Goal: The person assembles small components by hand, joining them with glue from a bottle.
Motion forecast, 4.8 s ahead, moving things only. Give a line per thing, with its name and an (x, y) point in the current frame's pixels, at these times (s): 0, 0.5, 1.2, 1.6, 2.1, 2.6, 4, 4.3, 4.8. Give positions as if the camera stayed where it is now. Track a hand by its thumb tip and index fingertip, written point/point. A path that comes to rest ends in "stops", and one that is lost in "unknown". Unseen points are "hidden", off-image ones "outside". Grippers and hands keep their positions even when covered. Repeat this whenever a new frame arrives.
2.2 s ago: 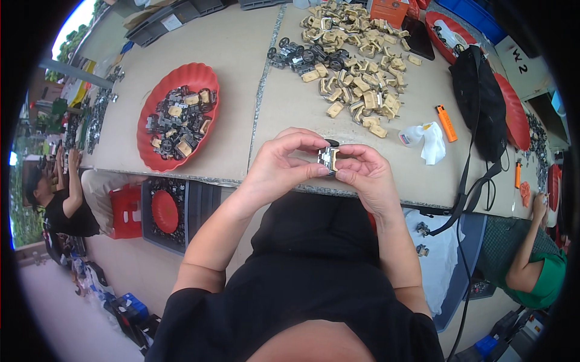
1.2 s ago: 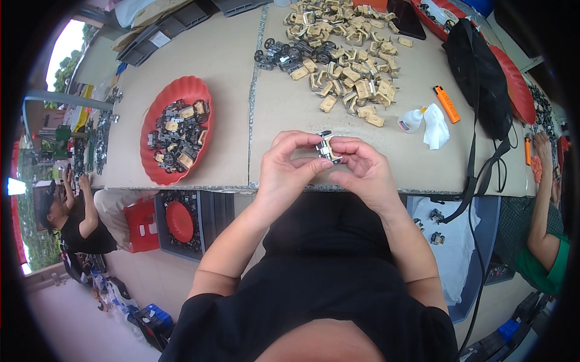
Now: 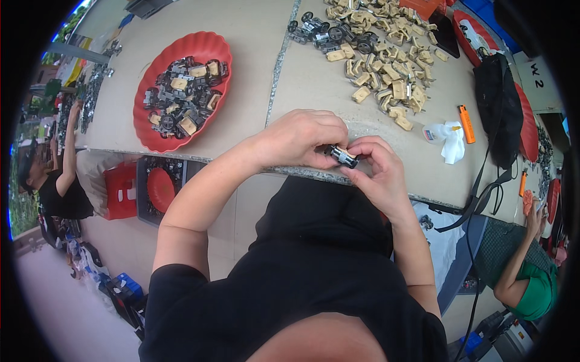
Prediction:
toy car with tan seat: (342, 156) (344, 158) (353, 133) (350, 136) (352, 137) (353, 137) (351, 135) (348, 134) (347, 131)
left hand: (333, 161)/(341, 148) (329, 162)/(339, 147) (346, 149)/(346, 112) (348, 147)/(349, 119) (350, 149)/(351, 122) (350, 151)/(354, 125) (351, 144)/(353, 119) (349, 143)/(350, 119) (348, 141)/(350, 118)
right hand: (346, 170)/(353, 154) (349, 168)/(355, 146) (361, 141)/(363, 122) (357, 146)/(361, 125) (359, 144)/(363, 125) (362, 146)/(365, 128) (356, 144)/(363, 125) (354, 143)/(359, 125) (352, 142)/(358, 124)

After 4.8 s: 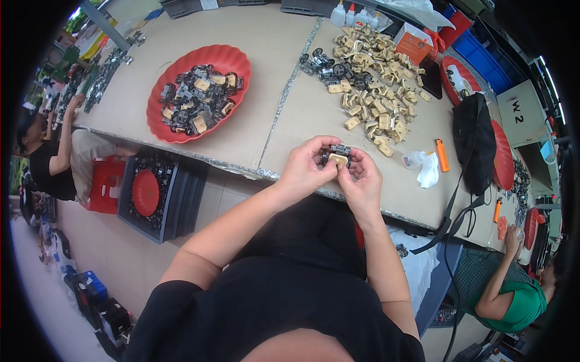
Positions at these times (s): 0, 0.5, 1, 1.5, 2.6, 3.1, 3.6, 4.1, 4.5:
right hand: (340, 166)/(347, 152) (343, 166)/(348, 152) (346, 165)/(350, 152) (345, 165)/(350, 149) (334, 173)/(340, 160) (348, 161)/(353, 149) (342, 164)/(347, 151) (348, 166)/(362, 148) unknown

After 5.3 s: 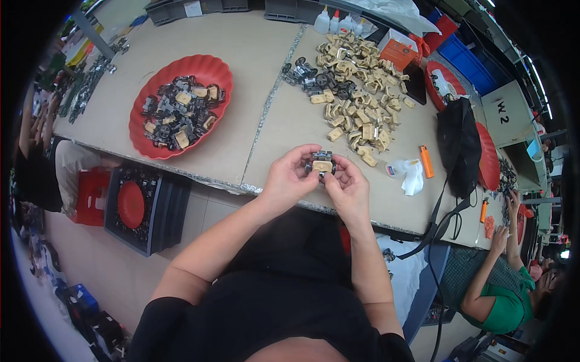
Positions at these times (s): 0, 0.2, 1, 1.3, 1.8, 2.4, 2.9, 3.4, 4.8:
toy car with tan seat: (321, 164) (323, 167) (325, 166) (298, 152) (171, 100) (171, 114) stops
white glue bottle with yellow nozzle: (398, 168) (398, 168) (398, 168) (398, 168) (398, 168) (399, 169) (382, 167) (374, 166) (361, 171)
tan plastic toy seat: (335, 133) (335, 133) (335, 133) (335, 133) (335, 133) (335, 128) (320, 149) (320, 158) (322, 160)
left hand: (319, 174)/(321, 149) (320, 177)/(323, 152) (323, 176)/(326, 152) (293, 158)/(288, 134) (190, 99)/(185, 84) (330, 135)/(337, 127) (314, 146)/(320, 141) (320, 166)/(324, 151) (319, 167)/(324, 155)
right hand: (327, 175)/(333, 157) (328, 175)/(332, 162) (329, 173)/(333, 160) (335, 174)/(339, 159) (410, 177)/(415, 169) (394, 169)/(405, 158) (389, 171)/(386, 157) (386, 165)/(382, 158) (359, 175)/(367, 164)

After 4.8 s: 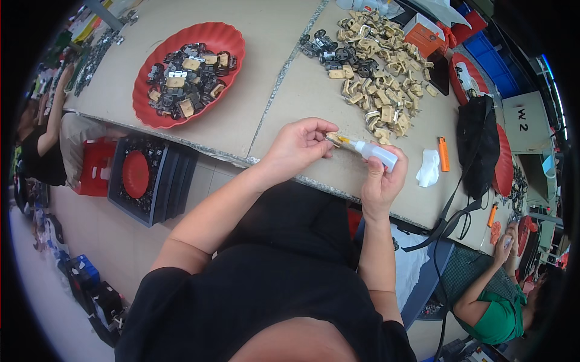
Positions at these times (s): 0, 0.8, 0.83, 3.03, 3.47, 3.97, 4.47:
white glue bottle with yellow nozzle: (376, 155) (375, 155) (375, 156) (414, 150) (415, 154) (411, 154) (411, 154)
tan plastic toy seat: (334, 138) (333, 139) (333, 139) (332, 133) (342, 135) (372, 152) (373, 156)
left hand: (331, 145)/(338, 133) (331, 146)/(338, 132) (331, 146)/(337, 132) (331, 142)/(336, 128) (338, 140)/(341, 127) (367, 155)/(376, 145) (336, 65)/(347, 51)
right hand: (373, 159)/(382, 148) (369, 160)/(382, 149) (369, 160)/(381, 150) (408, 152)/(419, 144) (407, 154)/(422, 149) (386, 161)/(362, 143) (383, 167)/(374, 147)

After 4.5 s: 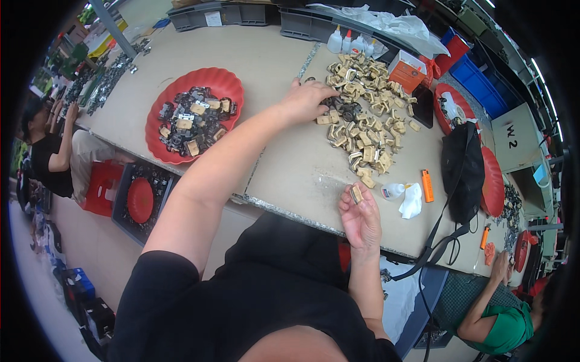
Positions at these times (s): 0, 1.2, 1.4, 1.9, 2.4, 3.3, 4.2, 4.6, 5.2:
tan plastic toy seat: (356, 194) (349, 191) (347, 190) (334, 191) (327, 192) (321, 193) stops
gray toy car chassis with black wheels: hidden (304, 157) (302, 173) (305, 173) (300, 175) (316, 192) stops
left hand: (326, 110)/(336, 96) (308, 169)/(300, 143) (301, 180)/(315, 155) (309, 184)/(314, 163) (301, 188)/(307, 171) (314, 204)/(320, 183) stops
right hand: (365, 203)/(358, 185) (354, 202)/(355, 183) (350, 204)/(352, 183) (337, 206)/(340, 183) (332, 205)/(334, 182) (326, 207)/(329, 184) (325, 206)/(321, 196) stops

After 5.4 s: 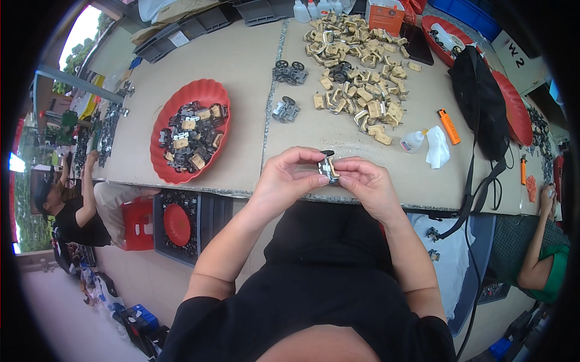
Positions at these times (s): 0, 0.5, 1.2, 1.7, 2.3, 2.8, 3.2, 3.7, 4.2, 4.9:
tan plastic toy seat: (332, 167) (331, 167) (333, 168) (334, 168) (335, 167) (335, 173) (331, 177) (336, 184) (329, 167) (338, 159)
gray toy car chassis with black wheels: (325, 167) (326, 167) (328, 168) (329, 167) (331, 168) (331, 177) (328, 182) (333, 187) (331, 172) (333, 156)
left hand: (325, 179)/(324, 158) (326, 180)/(324, 161) (329, 181)/(324, 164) (328, 181)/(325, 161) (330, 179)/(327, 161) (327, 182)/(328, 166) (322, 190)/(326, 173) (322, 192)/(328, 180) (314, 178)/(317, 173) (331, 172)/(332, 146)
right hand: (343, 180)/(336, 167) (340, 188)/(334, 171) (334, 189)/(336, 169) (349, 172)/(342, 156) (336, 191)/(337, 165) (336, 188)/(337, 170) (336, 190)/(340, 175) (338, 194)/(340, 180) (338, 178)/(341, 154) (342, 163)/(341, 145)

